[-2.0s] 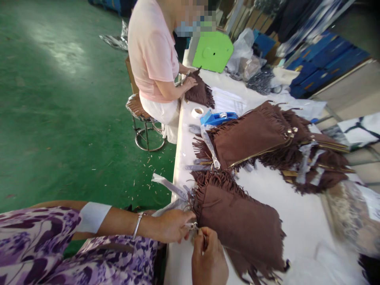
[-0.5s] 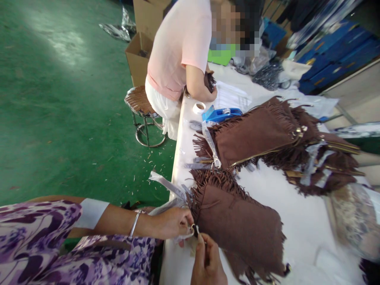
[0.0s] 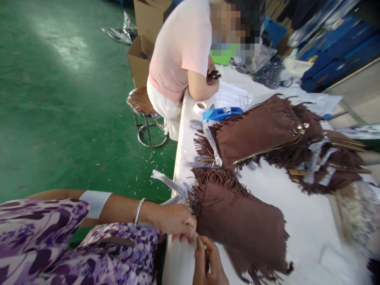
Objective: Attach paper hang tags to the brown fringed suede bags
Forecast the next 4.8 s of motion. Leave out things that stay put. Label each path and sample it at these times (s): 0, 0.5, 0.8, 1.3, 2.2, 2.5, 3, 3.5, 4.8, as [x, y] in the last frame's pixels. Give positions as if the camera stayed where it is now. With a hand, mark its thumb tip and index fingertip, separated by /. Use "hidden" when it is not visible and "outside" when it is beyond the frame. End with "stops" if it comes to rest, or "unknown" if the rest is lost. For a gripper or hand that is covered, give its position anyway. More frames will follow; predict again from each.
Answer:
paper hang tag with string: [198, 244] [191, 249] [195, 245] [196, 239] [193, 235] [195, 235] [195, 224] [196, 229] [197, 238]
left hand: [194, 238]/[190, 246] [186, 250]/[182, 241] [192, 246]/[188, 233] [192, 235]/[193, 226] [191, 223]/[194, 225] [189, 214]/[189, 216] [192, 208]/[195, 211] [201, 223]/[200, 217] [197, 231]/[205, 221]
right hand: [202, 243]/[200, 240] [192, 247]/[190, 246] [197, 240]/[194, 240] [206, 232]/[204, 231] [197, 227]/[196, 224] [199, 232]/[204, 223] [198, 220]/[194, 217] [202, 223]/[201, 220] [199, 240]/[211, 239]

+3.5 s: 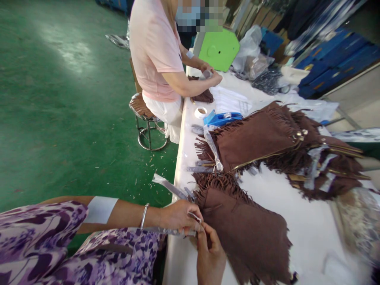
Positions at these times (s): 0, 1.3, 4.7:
brown fringed suede bag: [245, 227] [240, 226] [247, 193]
paper hang tag with string: [197, 236] [197, 245] hidden
left hand: [202, 229]/[201, 223] [198, 237]/[205, 227] [243, 176]/[242, 173]
right hand: [203, 229]/[201, 226] [200, 247]/[212, 246] [254, 207]/[246, 199]

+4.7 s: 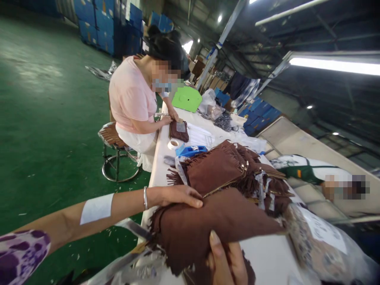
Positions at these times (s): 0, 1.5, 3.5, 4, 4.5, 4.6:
brown fringed suede bag: [214, 224] [204, 171] stops
brown fringed suede bag: [220, 274] [215, 267] [214, 280] stops
left hand: [203, 208]/[206, 204] [188, 267]/[194, 247] unknown
right hand: [213, 239]/[209, 231] [205, 268]/[207, 256] unknown

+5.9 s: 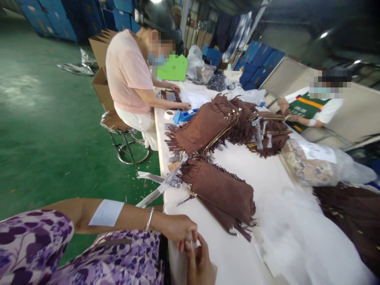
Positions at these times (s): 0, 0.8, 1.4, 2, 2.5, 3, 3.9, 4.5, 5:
brown fringed suede bag: [221, 190] [221, 188] [221, 187] [219, 188] [216, 191] [216, 187] stops
paper hang tag with string: [193, 247] [199, 229] [198, 212] [199, 213] [186, 210] [186, 206] stops
left hand: [195, 247]/[193, 247] [191, 200]/[192, 197] [192, 199]/[190, 200] [186, 198]/[190, 195] [174, 206]/[182, 206] [184, 202]/[185, 206] [181, 198]/[183, 205] [182, 203]/[185, 200] [183, 203]/[184, 205]
right hand: [191, 242]/[195, 235] [204, 208]/[203, 207] [205, 202]/[203, 204] [204, 202]/[202, 201] [189, 207]/[188, 206] [189, 203]/[188, 202] [189, 203]/[189, 203] [186, 203]/[186, 202] [186, 203]/[186, 198]

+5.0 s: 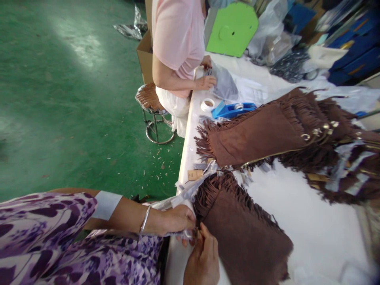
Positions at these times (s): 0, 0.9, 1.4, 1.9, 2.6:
brown fringed suede bag: [248, 230] [244, 233] stops
paper hang tag with string: [199, 235] [201, 235] [201, 247] [201, 258] [203, 259]
left hand: [196, 231]/[197, 232] [203, 222]/[205, 216] [201, 233]/[200, 233] [201, 236]/[207, 239] [202, 234]/[208, 234]
right hand: [201, 235]/[202, 225] [205, 232]/[203, 228] [208, 246]/[209, 240] [202, 263]/[205, 255] [206, 262]/[207, 260]

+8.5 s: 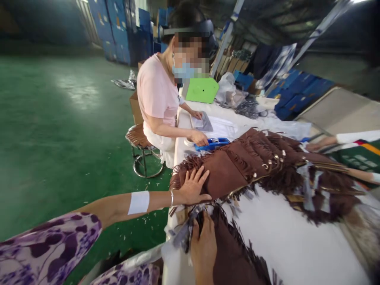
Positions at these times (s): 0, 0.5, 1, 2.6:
brown fringed suede bag: [214, 174] [217, 171] [220, 176] [229, 210]
brown fringed suede bag: [235, 257] outside outside outside
left hand: [211, 200]/[209, 172] [215, 190]/[213, 167] [215, 190]/[214, 169] unknown

